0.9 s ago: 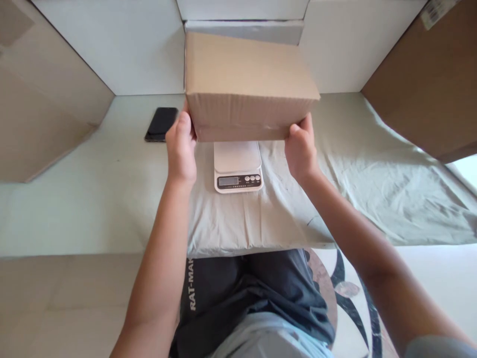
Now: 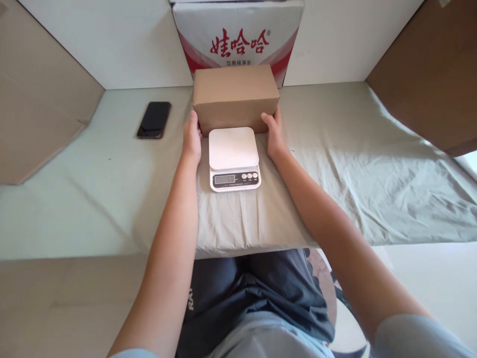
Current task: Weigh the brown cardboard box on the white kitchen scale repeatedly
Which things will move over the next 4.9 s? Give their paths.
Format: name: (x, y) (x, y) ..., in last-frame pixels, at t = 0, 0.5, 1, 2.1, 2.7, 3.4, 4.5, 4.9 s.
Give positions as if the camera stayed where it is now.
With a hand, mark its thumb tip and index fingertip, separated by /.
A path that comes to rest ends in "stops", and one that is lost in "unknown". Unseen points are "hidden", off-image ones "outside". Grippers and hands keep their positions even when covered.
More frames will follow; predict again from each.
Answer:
brown cardboard box: (236, 97) (236, 98) (234, 98) (241, 115) (236, 120) stops
left hand: (192, 109)/(206, 112) (182, 106)/(198, 111) (189, 109)/(200, 119) (183, 153)/(197, 137) (183, 151)/(195, 138) (148, 151)/(161, 129) (156, 150)/(177, 132) (168, 150)/(188, 136)
right hand: (264, 108)/(256, 100) (266, 110)/(262, 101) (259, 115)/(256, 106) (272, 162)/(277, 120) (267, 166)/(274, 125) (321, 135)/(307, 128) (312, 135)/(294, 129) (286, 142)/(269, 132)

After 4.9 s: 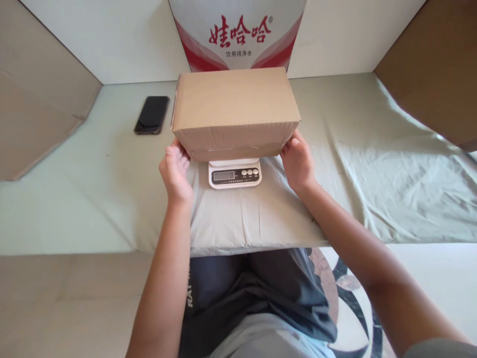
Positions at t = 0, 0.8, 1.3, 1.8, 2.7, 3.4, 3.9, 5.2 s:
brown cardboard box: (236, 113) (236, 70) (237, 89) (237, 90) (237, 90) (234, 84) (239, 81) (236, 109)
left hand: (164, 145)/(186, 130) (168, 90)/(199, 88) (185, 102)/(205, 97) (184, 106)/(197, 101) (191, 101)/(204, 102) (176, 102)/(193, 99) (174, 138)/(191, 113) (178, 151)/(190, 125)
right hand: (289, 136)/(270, 126) (273, 83)/(273, 61) (267, 99)/(267, 76) unknown

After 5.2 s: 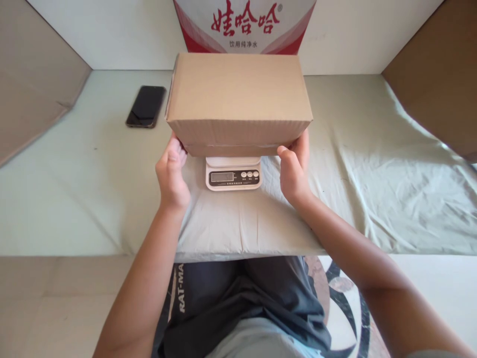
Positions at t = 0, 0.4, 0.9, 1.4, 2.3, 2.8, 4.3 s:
left hand: (172, 150)/(187, 120) (166, 148)/(183, 124) (146, 140)/(168, 122) (143, 132)/(171, 118) (127, 125)/(170, 119) (129, 123)/(175, 121) (138, 120)/(184, 124)
right hand: (279, 146)/(279, 120) (278, 143)/(278, 119) (300, 133)/(301, 110) (302, 130)/(299, 114) (314, 118)/(297, 126) (316, 116)/(295, 126) (313, 116)/(290, 128)

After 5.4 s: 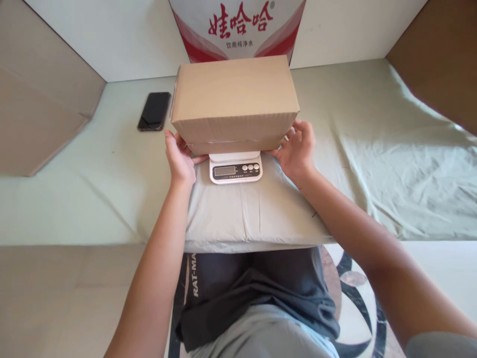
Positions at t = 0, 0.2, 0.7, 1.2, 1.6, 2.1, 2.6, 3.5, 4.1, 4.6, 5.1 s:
left hand: (151, 124)/(190, 123) (151, 124)/(191, 123) (155, 124)/(191, 123) (149, 126)/(187, 122) (163, 133)/(186, 122) (162, 133)/(189, 126) (164, 135)/(189, 126) (161, 136)/(180, 121) (162, 134)/(180, 121) (161, 133)/(180, 119) (167, 134)/(185, 122)
right hand: (305, 107)/(285, 122) (306, 106)/(286, 121) (313, 106)/(286, 117) (315, 103)/(288, 115) (291, 116)/(282, 110) (285, 117)/(272, 107) (287, 120)/(275, 108) (263, 167)/(257, 151) (251, 175)/(246, 169) (288, 142)/(290, 148) unknown

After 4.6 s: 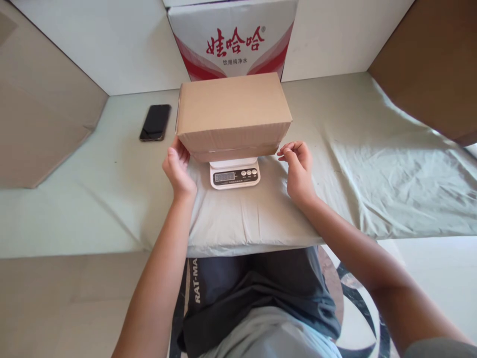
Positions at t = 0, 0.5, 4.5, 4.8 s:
brown cardboard box: (233, 117) (234, 118) (226, 77) (229, 74)
left hand: (165, 144)/(181, 130) (170, 145)/(186, 133) (172, 88)/(194, 97) (171, 120)/(193, 110)

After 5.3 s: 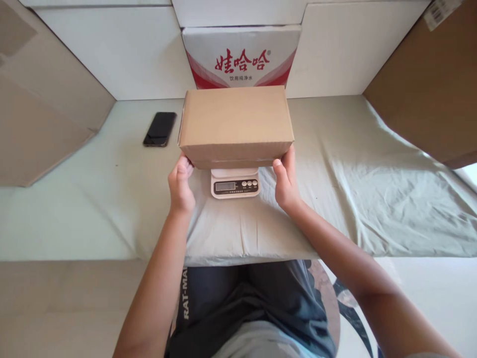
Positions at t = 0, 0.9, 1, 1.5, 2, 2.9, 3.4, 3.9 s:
left hand: (180, 161)/(194, 143) (175, 162)/(184, 142) (166, 161)/(178, 140) (146, 150)/(174, 139) (155, 147)/(177, 138) (154, 146)/(177, 138) (156, 146)/(180, 139) (166, 156)/(188, 144)
right hand: (274, 160)/(272, 131) (288, 153)/(291, 126) (304, 148)/(307, 123) (298, 141)/(293, 145) (292, 142)/(288, 150) (292, 138)/(288, 150) (293, 137)/(287, 150) (298, 144)/(284, 136)

